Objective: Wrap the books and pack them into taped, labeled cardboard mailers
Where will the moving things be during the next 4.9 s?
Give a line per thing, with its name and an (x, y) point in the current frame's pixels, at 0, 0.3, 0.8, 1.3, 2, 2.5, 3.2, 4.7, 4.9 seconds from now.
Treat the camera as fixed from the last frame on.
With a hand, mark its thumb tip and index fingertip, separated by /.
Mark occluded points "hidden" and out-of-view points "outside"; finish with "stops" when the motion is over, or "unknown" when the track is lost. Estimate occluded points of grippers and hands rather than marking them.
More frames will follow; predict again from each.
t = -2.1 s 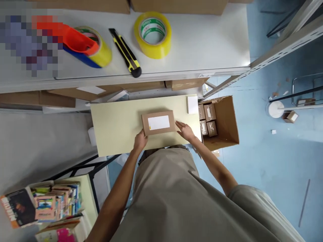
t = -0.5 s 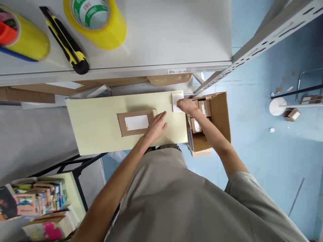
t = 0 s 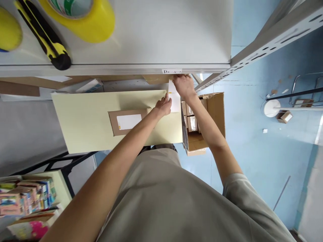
white shipping label with yellow mark: (174, 89) (173, 89) (173, 88) (195, 85) (133, 134) (61, 154) (40, 166) (47, 156) (56, 153)
left hand: (170, 111)/(171, 99) (169, 109)/(171, 100) (173, 110)/(172, 100) (180, 111)/(176, 97) (128, 145)/(133, 141) (38, 173)/(57, 167) (21, 186)/(44, 179) unknown
right hand: (174, 78)/(173, 81) (173, 79)/(172, 81) (175, 80)/(172, 80) (204, 85)/(199, 86) (141, 133)/(153, 131) (73, 147)/(100, 141) (47, 157)/(79, 148) (47, 159)/(71, 157) (60, 157)/(74, 156)

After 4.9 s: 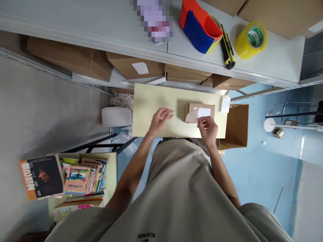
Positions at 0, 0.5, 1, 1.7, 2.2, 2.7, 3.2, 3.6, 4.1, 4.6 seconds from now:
white shipping label with yellow mark: (193, 116) (201, 115) (209, 116) (204, 114) (200, 113) stops
left hand: (170, 110)/(167, 111) (196, 115)/(189, 116) (204, 116)/(197, 118) (196, 113)/(192, 114) (192, 111)/(191, 112) (192, 111)/(191, 112) (192, 111)/(190, 111) (204, 119)/(203, 110) (199, 126)/(198, 112) (197, 125)/(198, 113)
right hand: (198, 119)/(198, 122) (193, 126)/(192, 125) (217, 116)/(215, 119) (215, 111)/(212, 117) (207, 111)/(208, 115) (207, 113)/(207, 115) (207, 113)/(207, 114) (200, 118)/(200, 108) stops

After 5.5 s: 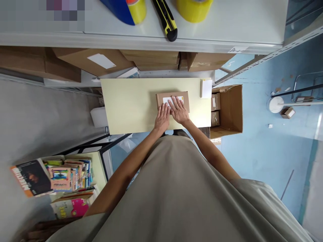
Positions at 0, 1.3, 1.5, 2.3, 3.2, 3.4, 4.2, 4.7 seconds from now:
small brown cardboard mailer: (173, 103) (166, 112) (166, 114) (216, 130) (221, 111) (219, 98) hidden hidden
white shipping label with yellow mark: (172, 101) hidden hidden (222, 123) hidden hidden hidden hidden
left hand: (168, 120)/(169, 106) (150, 113)/(150, 111) (153, 114)/(153, 111) (205, 128)/(205, 124) (216, 106)/(216, 100) (214, 99)/(213, 94) (186, 131)/(180, 122) (108, 192)/(100, 185)
right hand: (171, 108)/(169, 99) (182, 112)/(183, 111) (179, 116)/(178, 116) (228, 140)/(222, 138) (221, 118)/(216, 118) (217, 110)/(212, 112) (221, 116)/(214, 114) (112, 185)/(120, 171)

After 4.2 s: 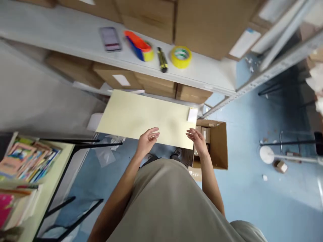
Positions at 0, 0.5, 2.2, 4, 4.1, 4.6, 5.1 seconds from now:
black and orange portrait book: (4, 145) (4, 145) outside (3, 182) (29, 158) (41, 163) (39, 164)
pink and white book: (4, 208) (4, 208) (4, 208) (4, 208) (4, 208) outside (8, 209)
left hand: (159, 137)/(158, 130) (52, 177)/(50, 170) outside outside outside outside (17, 210)/outside
right hand: (191, 130)/(189, 130) (65, 157)/(81, 153) outside outside outside outside outside

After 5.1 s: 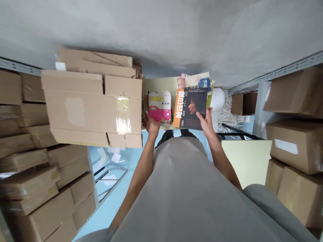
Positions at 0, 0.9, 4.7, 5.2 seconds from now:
black and orange portrait book: (191, 108) (191, 115) (188, 110) (184, 106)
left hand: (163, 119)/(150, 112) (160, 116)/(156, 116) (156, 125)/(150, 119) (159, 123)/(156, 121)
right hand: (196, 111)/(198, 106) (195, 119)/(199, 111) (194, 115)/(197, 102) (189, 112)/(193, 96)

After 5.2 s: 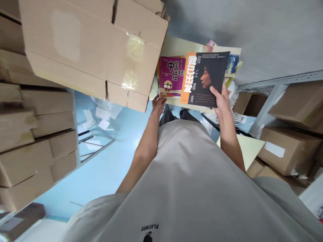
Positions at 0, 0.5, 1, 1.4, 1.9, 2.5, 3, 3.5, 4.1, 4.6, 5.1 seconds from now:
black and orange portrait book: (204, 79) (201, 75) (204, 73) (205, 82) (222, 91) (264, 119) (242, 130) (223, 145) (233, 186) (248, 221) (269, 215)
pink and white book: hidden hidden hidden hidden hidden (215, 57) (187, 67) (172, 75) stops
left hand: (165, 95)/(162, 92) (165, 94)/(163, 96) (164, 98)/(161, 96) (162, 95)/(155, 91) (210, 90)/(205, 90) (215, 60)/(212, 60) (181, 62)/(177, 59) (202, 107)/(204, 109) (227, 188)/(219, 178) (246, 218)/(254, 205) (272, 223)/(264, 204)
right hand: (211, 85)/(218, 70) (206, 81)/(216, 65) (207, 80)/(216, 64) (212, 89)/(219, 76) unknown

